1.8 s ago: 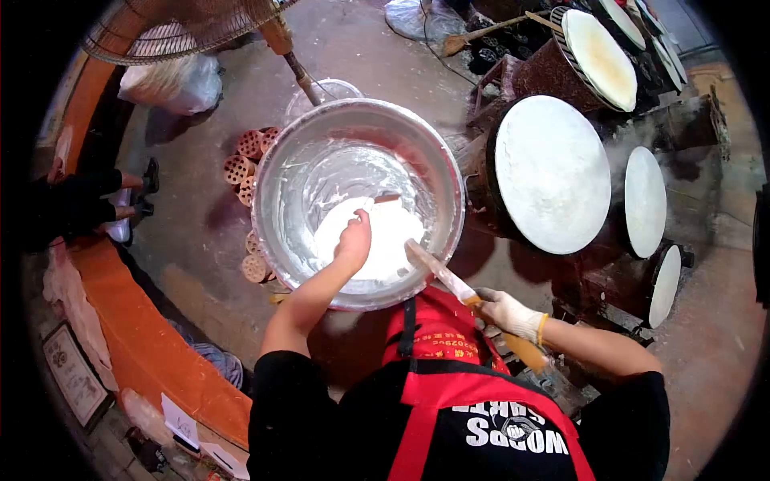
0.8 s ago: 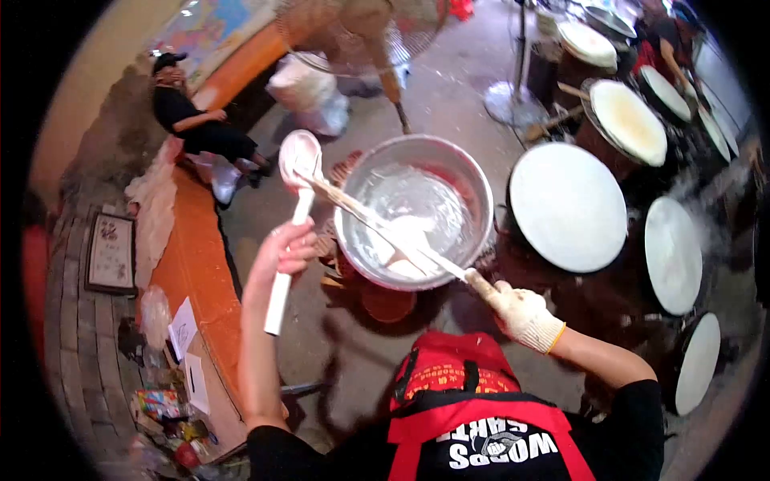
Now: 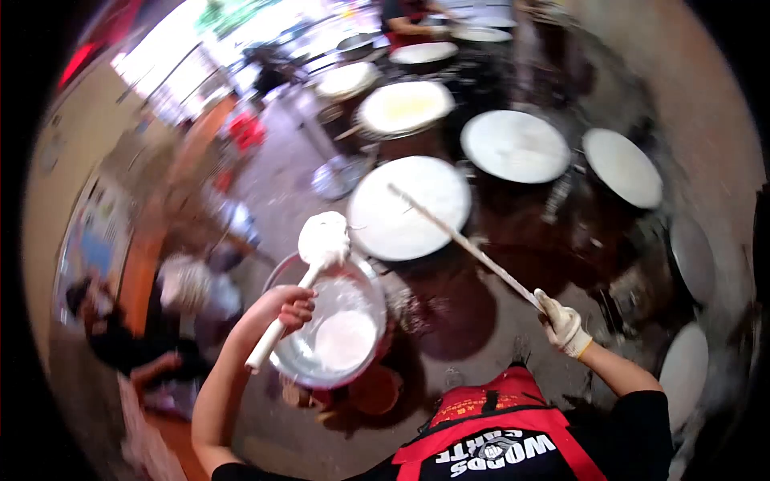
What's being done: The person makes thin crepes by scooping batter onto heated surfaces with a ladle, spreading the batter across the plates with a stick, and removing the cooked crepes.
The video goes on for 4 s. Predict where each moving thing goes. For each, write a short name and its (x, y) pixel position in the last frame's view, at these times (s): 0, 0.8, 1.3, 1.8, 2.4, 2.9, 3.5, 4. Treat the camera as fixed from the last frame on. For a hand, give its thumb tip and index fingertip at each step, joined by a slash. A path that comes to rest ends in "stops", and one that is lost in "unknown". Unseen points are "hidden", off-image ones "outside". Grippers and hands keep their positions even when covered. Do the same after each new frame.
metal ladle with white handle: (308, 277) (728, 245) (716, 250) (695, 207) (673, 190) (666, 205) (666, 216) (671, 236)
long wooden spreading stick: (473, 250) (737, 270) (708, 293) (704, 286) (710, 276) (704, 273) (703, 269) (709, 264)
left hand: (308, 292)/(310, 294) (726, 248)/(729, 240) (716, 256)/(714, 253) (691, 215)/(689, 212) (674, 203)/(670, 201) (667, 220)/(665, 218) (669, 232)/(667, 232) (673, 251)/(671, 253)
right hand: (544, 319)/(539, 291) (722, 301)/(731, 293) (695, 296)/(696, 299) (692, 283)/(695, 287) (701, 277)/(697, 277) (699, 289)/(699, 286) (706, 296)/(704, 292) (707, 290)/(706, 283)

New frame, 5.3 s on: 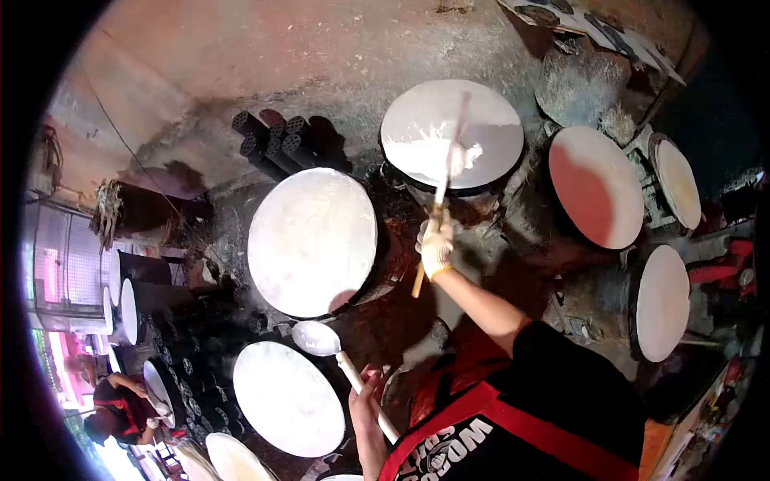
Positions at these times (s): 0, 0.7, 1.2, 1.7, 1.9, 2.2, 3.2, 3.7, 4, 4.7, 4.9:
metal ladle with white handle: (344, 363) (361, 344) (423, 305) (477, 258) (478, 249) (468, 242) (460, 170) (455, 197) (437, 263) (626, 314) (664, 324)
long wooden spreading stick: (443, 186) (477, 183) (507, 169) (521, 134) (489, 143) (493, 148) (504, 163) (505, 176) (524, 169) (688, 256) (697, 258)
left hand: (373, 376)/(369, 366) (388, 365)/(385, 354) (446, 329)/(449, 321) (504, 275)/(501, 273) (507, 265)/(504, 267) (486, 261)/(486, 261) (468, 177)/(467, 179) (454, 203)/(459, 205) (438, 277)/(437, 284) (619, 329)/(623, 328) (658, 340)/(661, 337)
right hand: (431, 209)/(420, 211) (475, 205)/(475, 194) (516, 185)/(508, 181) (535, 153)/(525, 149) (511, 170)/(503, 164) (511, 182)/(506, 172) (526, 214)/(521, 208) (527, 219)/(525, 203) (532, 213)/(528, 202) (688, 297)/(688, 296) (700, 293)/(700, 290)

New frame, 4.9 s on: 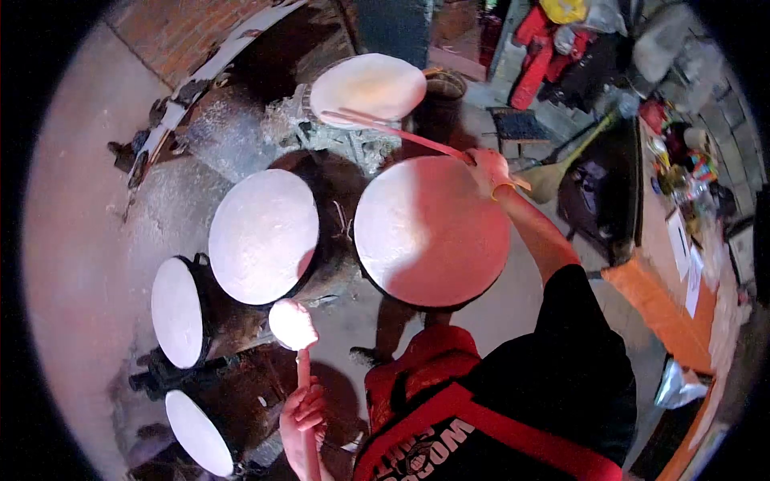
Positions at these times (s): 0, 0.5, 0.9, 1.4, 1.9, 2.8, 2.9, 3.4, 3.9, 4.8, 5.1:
metal ladle with white handle: (303, 363) (314, 350) (287, 334) (231, 242) (223, 236) (488, 224) (471, 217) (418, 252) (372, 399) (417, 431) (442, 427)
long wooden spreading stick: (421, 141) (396, 136) (322, 96) (334, 37) (351, 124) (539, 251) (527, 248) (513, 224) (463, 242) (488, 208) (460, 238)
thin round crepe: (432, 231) (435, 227) (427, 209) (267, 96) (364, 87) stops
left hand: (299, 390)/(309, 380) (313, 377)/(323, 363) (288, 356)/(300, 342) (228, 264)/(238, 257) (220, 256)/(230, 248) (495, 241)/(486, 238) (478, 227)/(468, 223) (428, 253)/(440, 259) (386, 392)/(390, 398) (441, 432)/(442, 427) (463, 426)/(463, 422)
right hand: (469, 159)/(470, 154) (452, 147)/(456, 141) (423, 114)/(432, 108) (361, 33)/(355, 26) (386, 123)/(388, 116) (567, 297)/(560, 280) (551, 304)/(551, 280) (521, 256)/(515, 243) (469, 244)/(461, 235) (507, 244)/(500, 234) (509, 261)/(494, 249)

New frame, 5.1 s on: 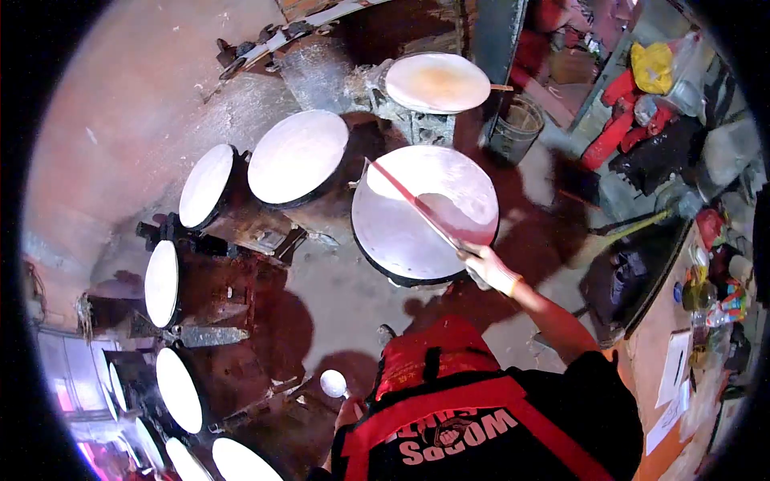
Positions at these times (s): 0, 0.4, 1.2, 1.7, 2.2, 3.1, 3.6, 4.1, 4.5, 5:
metal ladle with white handle: (340, 390) (343, 391) (307, 369) (252, 365) (248, 376) (299, 353) (327, 348) (313, 332) (309, 326) (311, 326)
long wooden spreading stick: (427, 214) (426, 208) (451, 234) (371, 244) (362, 259) (412, 272) (426, 283) (445, 236) (412, 243) (458, 253)
left hand: (358, 401)/(362, 399) (359, 407)/(361, 401) (309, 384)/(319, 383) (254, 377)/(264, 374) (251, 382)/(262, 378) (309, 358)/(320, 354) (338, 353)/(350, 349) (329, 343)/(339, 340) (318, 342)/(324, 341) (318, 343)/(322, 342)
right hand: (462, 257)/(456, 242) (472, 243)/(461, 233) (477, 281)/(473, 269) (359, 272)/(359, 265) (343, 285)/(354, 277) (410, 295)/(406, 286) (442, 305)/(437, 297) (451, 265)/(448, 258) (410, 272)/(413, 264) (451, 277)/(453, 268)

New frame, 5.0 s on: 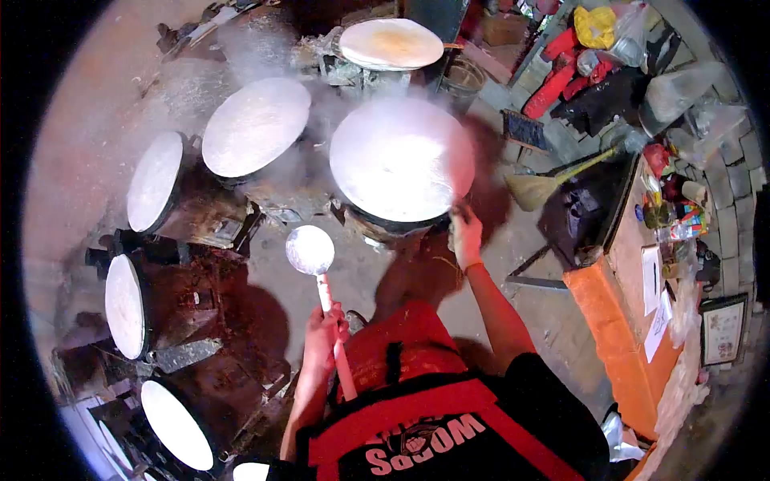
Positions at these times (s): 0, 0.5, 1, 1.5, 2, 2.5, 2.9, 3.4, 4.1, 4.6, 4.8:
metal ladle with white handle: (324, 289) (337, 275) (375, 207) (320, 259) (311, 333) (253, 298) (209, 270) (184, 274) (170, 215) (202, 227) (201, 251)
long wooden spreading stick: (454, 186) (424, 187) (403, 232) (397, 234) (478, 196) (477, 188) (465, 129) (205, 186) outside (417, 57) (410, 73)
thin round crepe: (255, 126) (255, 126) (255, 126) (255, 126) (255, 126) (255, 126) (255, 126) (250, 124) (380, 8) (382, 33) (378, 35)
left hand: (336, 306)/(339, 305) (347, 295)/(348, 297) (373, 205)/(373, 212) (327, 264)/(326, 268) (314, 343)/(321, 338) (255, 307)/(260, 302) (213, 279)/(218, 275) (187, 281)/(191, 274) (169, 223)/(172, 216) (199, 234)/(209, 225) (201, 265)/(209, 259)
right hand: (452, 210)/(450, 203) (444, 231)/(442, 219) (420, 274)/(415, 260) (439, 277)/(437, 260) (461, 236)/(460, 228) (460, 209)/(457, 206) (448, 161)/(452, 156) (239, 173)/(231, 160) (412, 5)/(417, 12) (404, 53)/(404, 58) (394, 74)/(391, 76)

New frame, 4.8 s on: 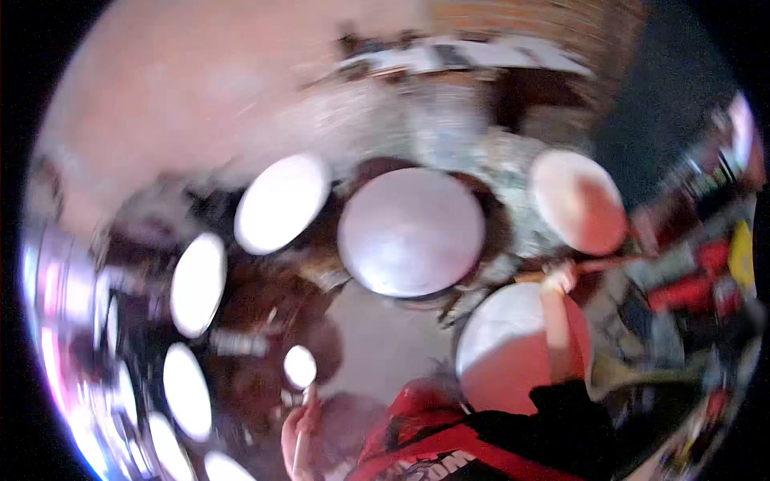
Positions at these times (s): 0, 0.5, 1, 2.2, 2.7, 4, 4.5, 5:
metal ladle with white handle: (307, 391) outside outside outside hidden (265, 294) (411, 236) (375, 150)
long wooden spreading stick: (584, 267) outside outside outside hidden (375, 277) (469, 244) (448, 254)
left hand: (303, 408)/(311, 401) outside outside outside unknown
right hand: (569, 260)/(565, 256) outside outside outside outside (448, 383)/(430, 394) (470, 299)/(475, 277) (415, 304)/(437, 289)

